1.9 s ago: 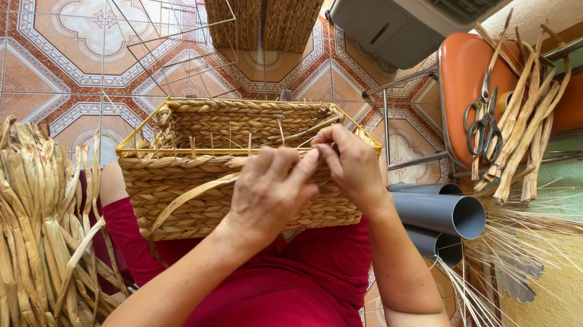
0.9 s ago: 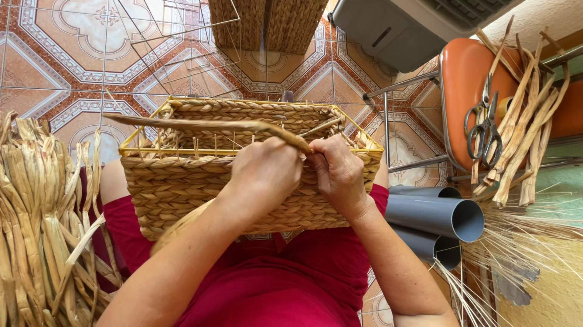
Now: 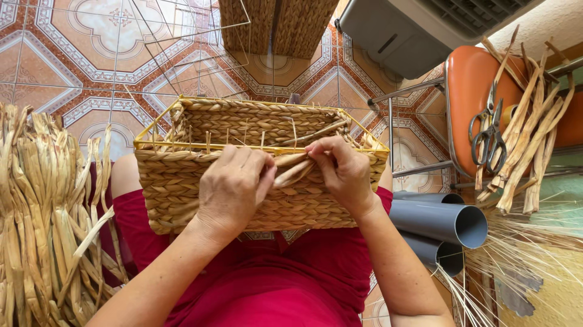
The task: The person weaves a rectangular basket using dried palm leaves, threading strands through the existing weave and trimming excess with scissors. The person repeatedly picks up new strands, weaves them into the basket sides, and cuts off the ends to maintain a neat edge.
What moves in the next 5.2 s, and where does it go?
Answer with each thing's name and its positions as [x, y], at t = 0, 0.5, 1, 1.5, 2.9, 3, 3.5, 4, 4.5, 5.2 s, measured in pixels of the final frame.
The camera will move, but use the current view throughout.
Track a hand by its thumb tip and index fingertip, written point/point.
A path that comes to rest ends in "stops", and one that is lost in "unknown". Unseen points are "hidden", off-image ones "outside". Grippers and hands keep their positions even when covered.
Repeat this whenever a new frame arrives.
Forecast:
wide dried leaf strand: [196, 209] [200, 206] [237, 203] [270, 200] [262, 161] [211, 175] [205, 205] [274, 185] [276, 179] hidden
short dried leaf strand: [287, 162] [215, 188] [283, 140] [196, 183] [271, 141] [228, 115] [225, 108] [235, 182] [258, 190] [289, 178]
left hand: [273, 167]/[266, 158] [295, 179]/[304, 154] [260, 167]/[250, 156] [293, 152]/[295, 143] [250, 178]/[237, 169] [289, 257]/[259, 240] [278, 177]/[272, 168] [275, 165]/[268, 144] [281, 169]/[278, 157] [281, 166]/[278, 156]
right hand: [315, 149]/[317, 149] [325, 147]/[327, 139] [300, 155]/[300, 146] [309, 147]/[307, 136] [285, 152]/[287, 144] [287, 147]/[288, 141] [289, 152]/[293, 144] [297, 170]/[284, 155] [294, 112]/[288, 111] [292, 152]/[284, 154]

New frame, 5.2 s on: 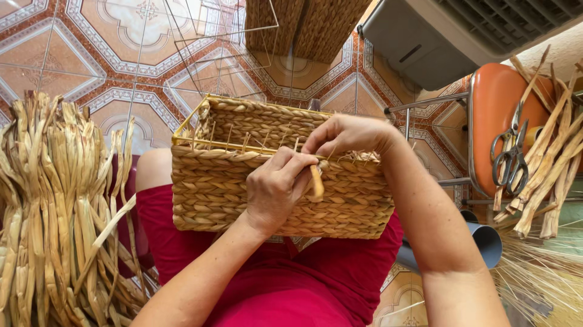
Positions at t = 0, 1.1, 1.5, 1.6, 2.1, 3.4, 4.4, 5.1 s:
wide dried leaf strand: hidden [307, 185] [307, 184] [308, 185] [273, 205] [209, 163] [208, 183] [168, 177]
short dried leaf strand: [316, 182] [308, 154] [299, 170] [293, 170] [257, 171] hidden [271, 161] [256, 172]
left hand: [313, 170]/[312, 160] [287, 179]/[296, 165] [297, 173]/[293, 161] [297, 169]/[294, 163] [216, 177]/[220, 170] [298, 157]/[298, 151] [264, 168]/[255, 154] [263, 177]/[258, 164]
right hand: [318, 156]/[309, 158] [322, 148]/[307, 150] [310, 155]/[298, 156] [308, 157]/[298, 157] [344, 108]/[342, 92] [306, 167]/[303, 153] [308, 155]/[305, 151] [291, 162]/[289, 151]

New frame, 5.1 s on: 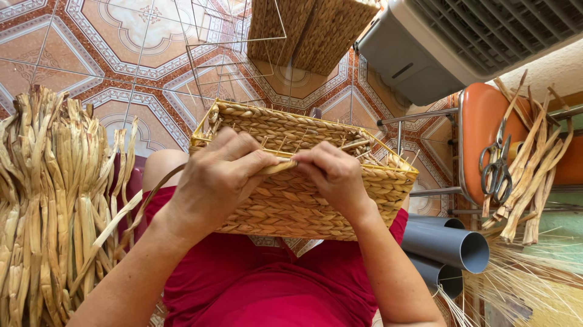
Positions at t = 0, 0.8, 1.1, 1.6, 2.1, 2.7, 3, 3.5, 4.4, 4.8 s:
rectangular woven basket with yellow wire rim: [299, 174] [297, 171] [300, 169] [298, 170] [309, 170] [311, 172] [315, 172] [316, 169] [302, 174] [302, 174]
wide dried leaf strand: [178, 171] [183, 198] [251, 165] [174, 194] [204, 210] [204, 210] [204, 210] [204, 210] [204, 210] hidden
short dried leaf strand: [278, 167] [244, 157] [264, 157] [279, 162] [275, 179] stops
long dried leaf strand: hidden hidden hidden hidden hidden hidden hidden hidden [94, 199] [123, 200]
left hand: [276, 175]/[272, 161] [271, 170]/[263, 150] [242, 161]/[241, 155] [258, 176]/[259, 156] [200, 180]/[179, 152] [148, 194]/[149, 182] [76, 175]/[62, 176] [67, 178]/[63, 182] [153, 189]/[152, 171] [237, 220]/[238, 189]
right hand: [299, 162]/[299, 151] [293, 162]/[293, 151] [295, 152]/[300, 149] [320, 155]/[317, 148] [414, 189]/[416, 178] [410, 195]/[399, 180] [411, 190]/[403, 177] [411, 187]/[404, 178] [324, 208]/[338, 172] [280, 206]/[282, 205]

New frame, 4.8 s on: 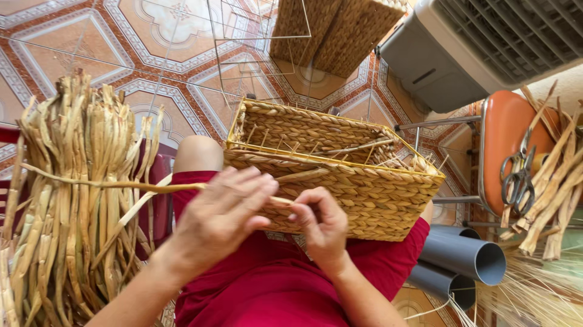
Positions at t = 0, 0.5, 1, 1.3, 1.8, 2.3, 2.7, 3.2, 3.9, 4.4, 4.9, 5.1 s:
wide dried leaf strand: hidden hidden hidden hidden hidden hidden [293, 150] [323, 184] [226, 161] [211, 153] [200, 116] [204, 142]
long dried leaf strand: [155, 188] [176, 191] [179, 176] [176, 168] [176, 173] [166, 187] [166, 189] [165, 194] [164, 208] [175, 204] [200, 130] [189, 149]
left hand: [260, 213]/[263, 184] [315, 168]/[316, 158] [315, 168]/[313, 161] [313, 168]/[312, 165] [312, 180]/[313, 162] [288, 164]/[283, 160] [324, 184]/[313, 173] [307, 160]/[311, 149] [266, 161]/[266, 156] [286, 171]/[291, 159] [287, 176]/[278, 167] [300, 160]/[292, 143]
right hand: [300, 204]/[301, 203] [331, 169]/[335, 167] [324, 188]/[330, 185] [326, 182]/[330, 177] [331, 146]/[332, 144] [327, 158]/[330, 150] [315, 152]/[319, 148] [325, 157]/[322, 145] [310, 158]/[310, 153] [318, 156]/[320, 146] [300, 154]/[304, 148] [307, 155]/[310, 150]

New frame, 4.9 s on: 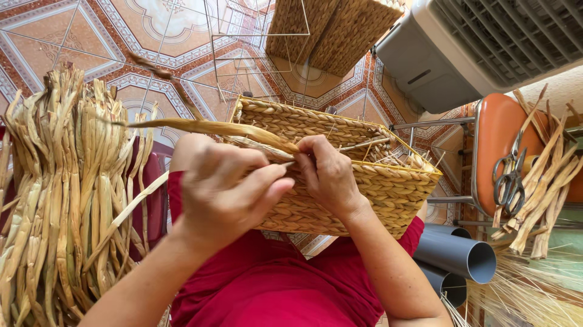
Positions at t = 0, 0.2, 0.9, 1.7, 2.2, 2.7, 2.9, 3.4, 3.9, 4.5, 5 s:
wide dried leaf strand: [196, 111] [198, 137] hidden hidden hidden [194, 159] [209, 147] [196, 146] hidden hidden [226, 175]
long dried leaf strand: [196, 125] [184, 145] [250, 167] [253, 163] [274, 167] [165, 244] [238, 183] [179, 220] [102, 137] [144, 197] [123, 214]
left hand: [287, 176]/[277, 166] [298, 159]/[291, 141] [237, 171]/[222, 161] [251, 166]/[253, 159] [273, 153]/[276, 146] [252, 160]/[241, 153] [241, 158]/[230, 152] [263, 165]/[259, 159] [244, 168]/[225, 164] [260, 163]/[256, 159] [217, 162]/[203, 154]
right hand: [299, 152]/[303, 146] [306, 154]/[309, 148] [292, 153]/[295, 151] [274, 163]/[274, 149] [294, 152]/[291, 147] [278, 158]/[280, 153] [279, 149]/[284, 149] [286, 145]/[289, 142] [264, 151]/[265, 143] [269, 146]/[267, 139] [261, 145]/[263, 143]

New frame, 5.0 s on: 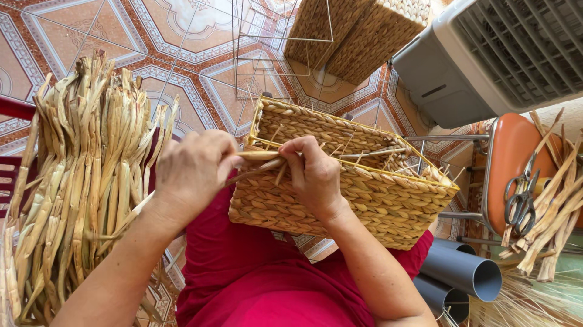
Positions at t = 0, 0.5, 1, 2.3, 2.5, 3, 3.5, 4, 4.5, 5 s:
wide dried leaf strand: [251, 173] [194, 191] [248, 140] [200, 137] hidden hidden hidden hidden hidden hidden
long dried leaf strand: [150, 202] [167, 170] [143, 180] [139, 205] [112, 154] [121, 144] [144, 133] [138, 200] [185, 241] [187, 185]
left hand: [241, 159]/[229, 151] [271, 165]/[262, 152] [273, 153]/[269, 143] [250, 158]/[258, 142] [245, 158]/[237, 148] [262, 178]/[253, 174] [254, 146]/[251, 141] [268, 147]/[260, 146] [266, 151]/[253, 142] [261, 155]/[249, 145]
right hand: [288, 147]/[290, 146] [288, 160]/[290, 148] [286, 149]/[287, 143] [278, 153]/[276, 143] [263, 147]/[265, 138] [266, 144]/[271, 139] [276, 156]/[269, 143] [284, 118]/[280, 119] [272, 142]/[272, 144] [281, 140]/[267, 137]

